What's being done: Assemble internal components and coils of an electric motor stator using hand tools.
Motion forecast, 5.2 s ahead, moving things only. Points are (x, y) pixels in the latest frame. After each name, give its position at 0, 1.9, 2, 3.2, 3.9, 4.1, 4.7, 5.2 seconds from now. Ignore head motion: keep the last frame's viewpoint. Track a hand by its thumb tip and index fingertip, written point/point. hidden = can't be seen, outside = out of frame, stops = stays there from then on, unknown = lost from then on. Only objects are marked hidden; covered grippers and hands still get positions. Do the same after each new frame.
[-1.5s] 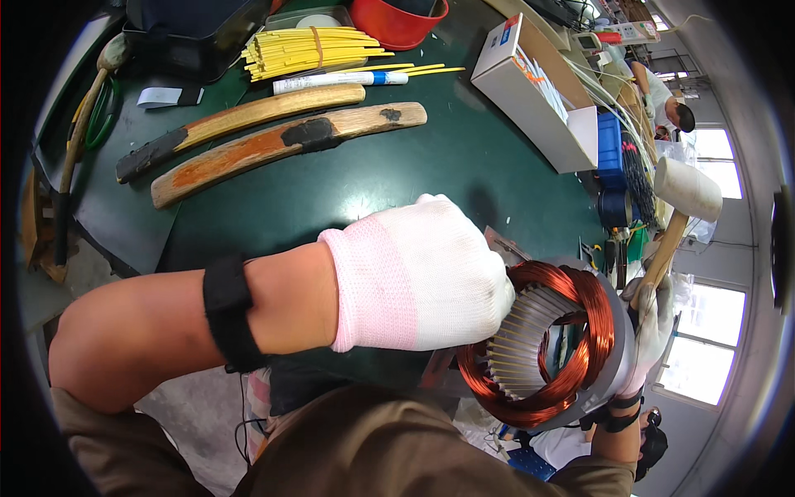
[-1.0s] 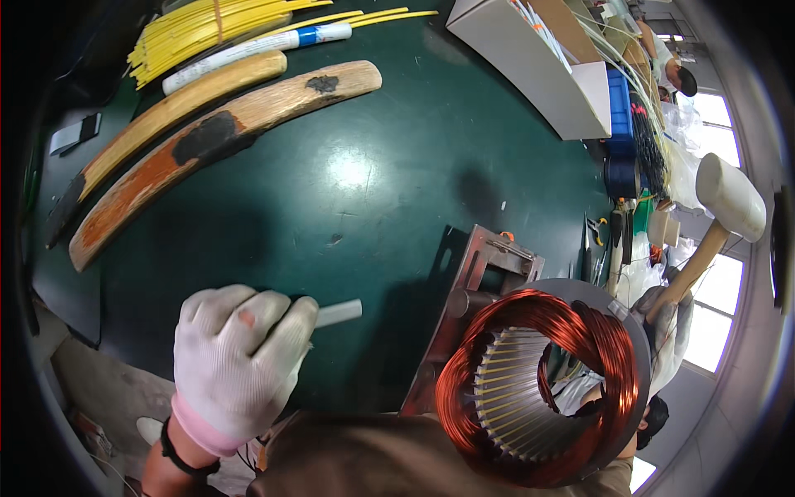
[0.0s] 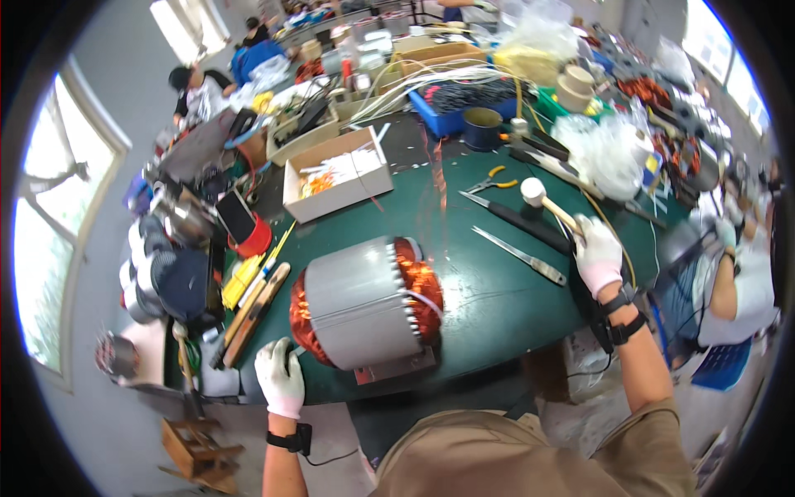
flat white plastic strip: (297, 353) (281, 298) stops
left hand: (291, 357)/(285, 343) (302, 351)/(293, 326) (304, 354)/(294, 327) (301, 362)/(292, 337) (305, 355)/(290, 337) (300, 358)/(290, 335) (309, 355)/(296, 334) (259, 404)/(258, 396)
right hand: (577, 236)/(576, 221) (565, 310)/(559, 293) (566, 311)/(560, 294) (387, 242)/(373, 240) (462, 323)/(461, 349) (493, 319)/(494, 346) (449, 339)/(450, 340) (445, 320)/(447, 334)

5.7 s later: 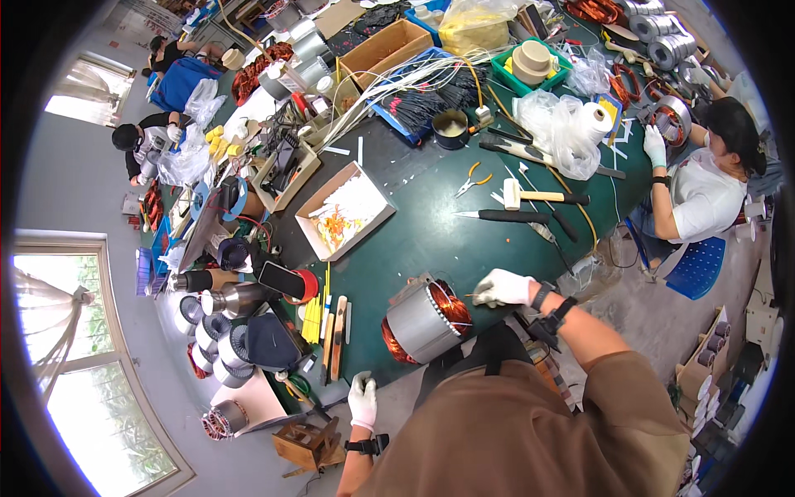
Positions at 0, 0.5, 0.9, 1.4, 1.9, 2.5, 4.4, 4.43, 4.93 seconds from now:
steel stator with copper windings: (425, 323) (427, 320) (431, 322) (503, 283) (509, 276) (532, 251) (451, 288) (449, 290) (438, 291)
metal roller stand: (407, 288) (407, 288) (407, 288) (407, 288) (432, 307) (311, 392) (274, 402) stops
left hand: (370, 381)/(369, 374) (382, 355)/(387, 349) (384, 333)/(400, 325) (472, 286)/(478, 290) (453, 336)/(444, 319) (352, 391)/(341, 391) (428, 301)/(436, 301) (427, 303)/(435, 302) (401, 301)/(414, 301)
right hand: (481, 301)/(476, 304) (460, 292)/(448, 299) (444, 297)/(444, 314) (522, 255)/(518, 268) (530, 238)/(528, 244) (547, 204)/(547, 213) (462, 257)/(461, 261) (456, 259)/(456, 263) (451, 257)/(458, 253)

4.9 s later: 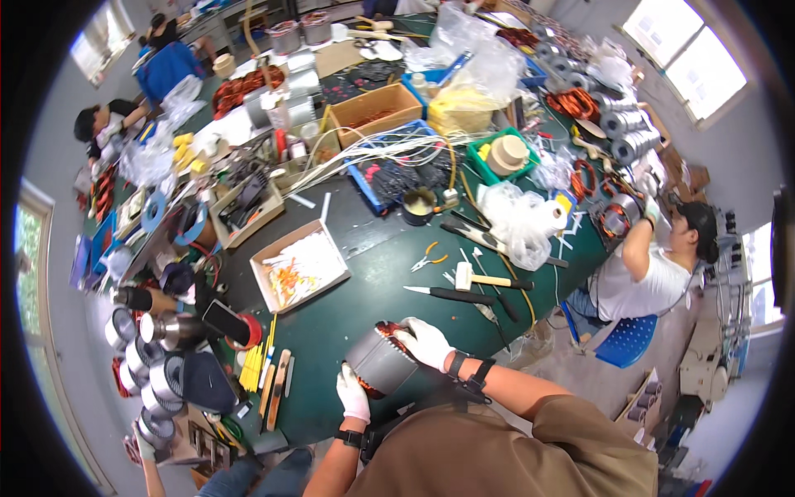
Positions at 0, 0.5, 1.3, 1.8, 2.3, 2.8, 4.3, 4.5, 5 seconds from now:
steel stator with copper windings: (381, 360) (377, 365) (377, 354) (368, 345) (354, 340) (371, 361) (376, 362) stops
pale bamboo paddle with black tape: (479, 236) (477, 240) (404, 321) (429, 295) (434, 310) (434, 310) (430, 304) (412, 310) (393, 329)
left hand: (343, 365)/(354, 365) (334, 373)/(342, 371) (338, 361)/(350, 364) (330, 337)/(321, 323) (322, 348)/(320, 345) (349, 382)/(343, 370) (339, 381)/(339, 389) (345, 384)/(346, 393) (357, 386)/(352, 393)
right hand: (400, 331)/(405, 327) (497, 256)/(497, 247) (428, 361)/(436, 343) (435, 327)/(448, 317) (371, 321)/(376, 311) (391, 347)/(390, 335) (452, 338)/(457, 323) (440, 353)/(444, 338) (435, 358)/(440, 346)

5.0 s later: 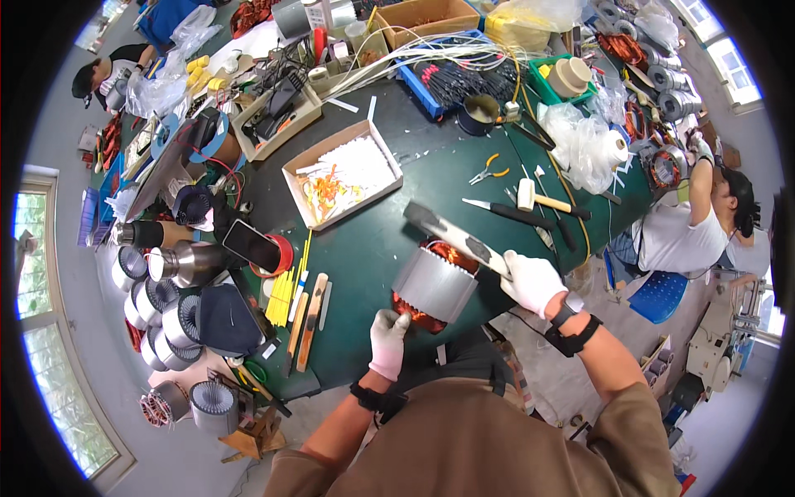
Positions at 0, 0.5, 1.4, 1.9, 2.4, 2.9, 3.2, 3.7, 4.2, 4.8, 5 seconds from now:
steel stator with copper windings: (435, 285) (431, 284) (410, 269) (426, 299) (421, 303) (414, 296) (401, 293) (377, 279) (394, 301) (386, 293) (380, 290)
pale bamboo paddle with black tape: (460, 241) (448, 243) (442, 200) (443, 223) (430, 263) (436, 246) (420, 247) (402, 207) (384, 241) (398, 243) (384, 245)
left hand: (406, 312)/(399, 320) (397, 311)/(393, 318) (377, 307)/(385, 299) (386, 319)/(401, 312) (385, 320)/(404, 315) (369, 310)/(390, 307) (355, 305)/(378, 298) (353, 308)/(360, 293) (361, 320)/(379, 310) (343, 307)/(364, 301) (335, 304)/(357, 297)
right hand: (502, 279)/(507, 265) (493, 288)/(500, 271) (466, 257)/(466, 233) (463, 280)/(459, 261) (475, 307)/(479, 285) (473, 292)/(479, 273) (460, 293)/(467, 274) (430, 266)/(427, 242) (440, 291)/(435, 257) (443, 288)/(445, 269) (435, 287)/(439, 265)

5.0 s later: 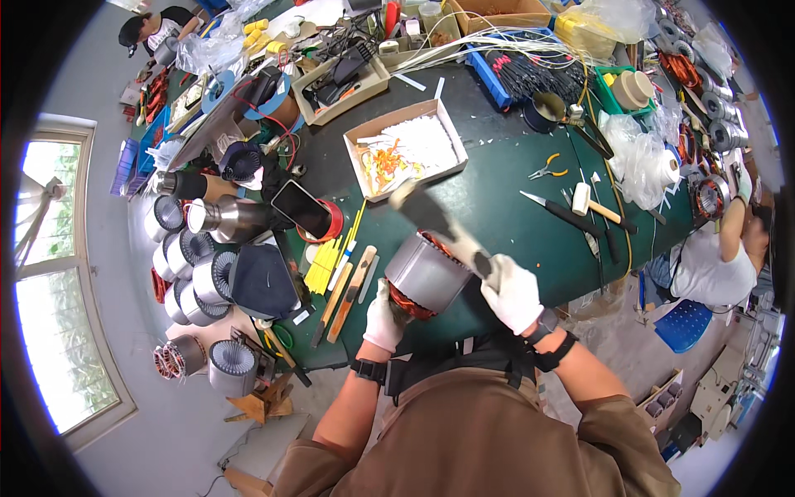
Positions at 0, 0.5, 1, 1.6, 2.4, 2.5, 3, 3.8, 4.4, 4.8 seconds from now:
steel stator with copper windings: (427, 275) (417, 264) (424, 276) (410, 279) (441, 281) (441, 281) (470, 283) (455, 283) (459, 287) (461, 287)
pale bamboo paddle with black tape: (445, 229) (451, 215) (447, 208) (407, 237) (526, 216) (535, 219) (535, 219) (535, 219) (511, 243) (501, 259)
left hand: (381, 282)/(403, 278) (379, 286)/(395, 271) (381, 290)/(395, 287) (369, 286)/(385, 278) (415, 314)/(420, 318) (412, 310)/(414, 312) (449, 254)/(445, 257) (427, 309)/(428, 299) (433, 316)/(437, 307) (440, 317)/(443, 310)
right hand: (486, 279)/(494, 257) (479, 268)/(487, 252) (466, 262)/(462, 240) (465, 275)/(470, 258) (532, 269)/(539, 253) (529, 272)/(535, 258) (503, 315)/(488, 310) (511, 244)/(517, 238) (523, 293)/(534, 275) (515, 310)/(526, 291)

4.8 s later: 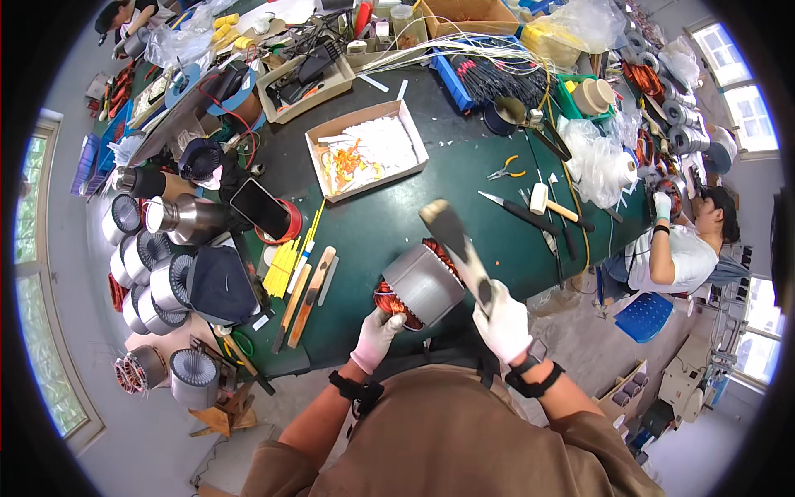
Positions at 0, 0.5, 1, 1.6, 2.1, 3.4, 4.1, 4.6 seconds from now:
steel stator with copper windings: (422, 285) (418, 278) (409, 271) (416, 282) (412, 283) (380, 255) (398, 280) (376, 265)
pale bamboo paddle with black tape: (463, 255) (448, 233) (447, 236) (464, 244) (456, 240) (412, 211) (426, 239) (410, 215)
left hand: (402, 315)/(404, 309) (394, 306)/(398, 299) (374, 284)/(383, 287) (388, 302)/(396, 301) (364, 286)/(383, 289) (360, 286)/(365, 273) (354, 291)/(373, 289) (338, 282)/(349, 272)
right hand: (478, 305)/(489, 286) (476, 285)/(486, 274) (465, 282)/(476, 271) (462, 283)/(462, 267) (478, 287)/(483, 279) (422, 256)/(417, 228) (458, 282)/(463, 269) (434, 265)/(443, 250)

